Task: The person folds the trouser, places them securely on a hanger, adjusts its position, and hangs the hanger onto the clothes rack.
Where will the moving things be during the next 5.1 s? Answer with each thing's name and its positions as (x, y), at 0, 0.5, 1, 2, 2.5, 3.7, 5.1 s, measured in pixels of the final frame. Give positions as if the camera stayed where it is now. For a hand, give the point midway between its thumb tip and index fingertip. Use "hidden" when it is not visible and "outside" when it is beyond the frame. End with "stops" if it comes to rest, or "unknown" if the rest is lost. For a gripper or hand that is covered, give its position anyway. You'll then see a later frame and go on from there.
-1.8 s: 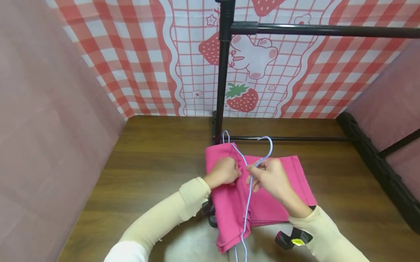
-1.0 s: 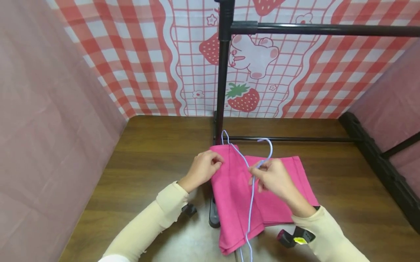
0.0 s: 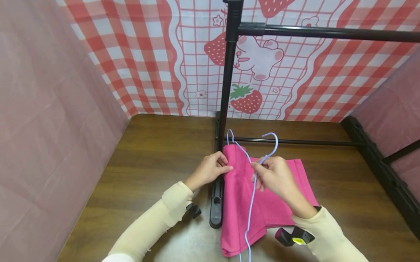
pink trousers: (261, 200) (260, 201) (261, 201) (263, 203) (275, 193) (269, 194) (253, 196)
light blue wire hanger: (255, 173) (249, 173) (251, 174) (244, 177) (237, 175) (216, 179) (211, 179)
left hand: (233, 166) (236, 170) (232, 168) (231, 166) (230, 163) (223, 163) (222, 163)
right hand: (255, 168) (248, 170) (250, 172) (242, 177) (235, 182) (221, 192) (248, 178)

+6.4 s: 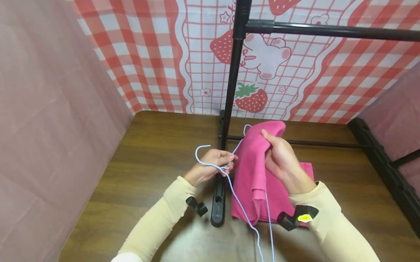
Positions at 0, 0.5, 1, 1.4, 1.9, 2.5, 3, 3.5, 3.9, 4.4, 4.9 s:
pink trousers: (262, 178) (277, 173) (274, 174) (273, 177) (276, 186) (279, 193) (282, 196) (282, 196) (276, 196) stops
light blue wire hanger: (228, 176) (221, 173) (221, 167) (230, 166) (229, 164) (232, 163) (229, 165) stops
left hand: (239, 158) (233, 155) (234, 150) (243, 147) (240, 145) (244, 144) (240, 146) stops
right hand: (263, 131) (282, 129) (287, 134) (290, 144) unknown

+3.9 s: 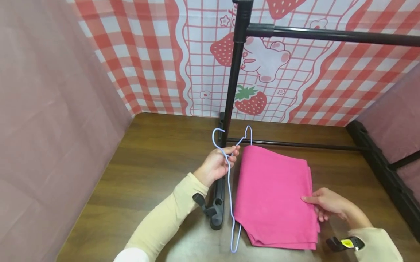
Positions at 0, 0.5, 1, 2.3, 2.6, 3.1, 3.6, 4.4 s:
right hand: (309, 202) (311, 203) (312, 205) (315, 205) (319, 203) (318, 194) (309, 189) (291, 186)

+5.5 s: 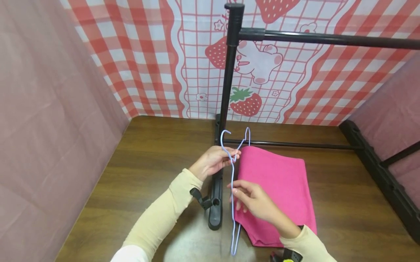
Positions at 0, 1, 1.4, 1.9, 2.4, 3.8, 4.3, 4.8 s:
pink trousers: (276, 194) (278, 191) (282, 183) (266, 184) (271, 169) (278, 153) (284, 150) (303, 149)
light blue wire hanger: (233, 167) (242, 161) (251, 153) (272, 138) (299, 103) (315, 78) (319, 74) (343, 71)
left hand: (242, 152) (249, 145) (255, 138) (268, 120) (287, 93) (289, 71) (291, 74) (307, 74)
right hand: (234, 189) (240, 185) (249, 179) (268, 165) (294, 141) (327, 104) (337, 99) (366, 89)

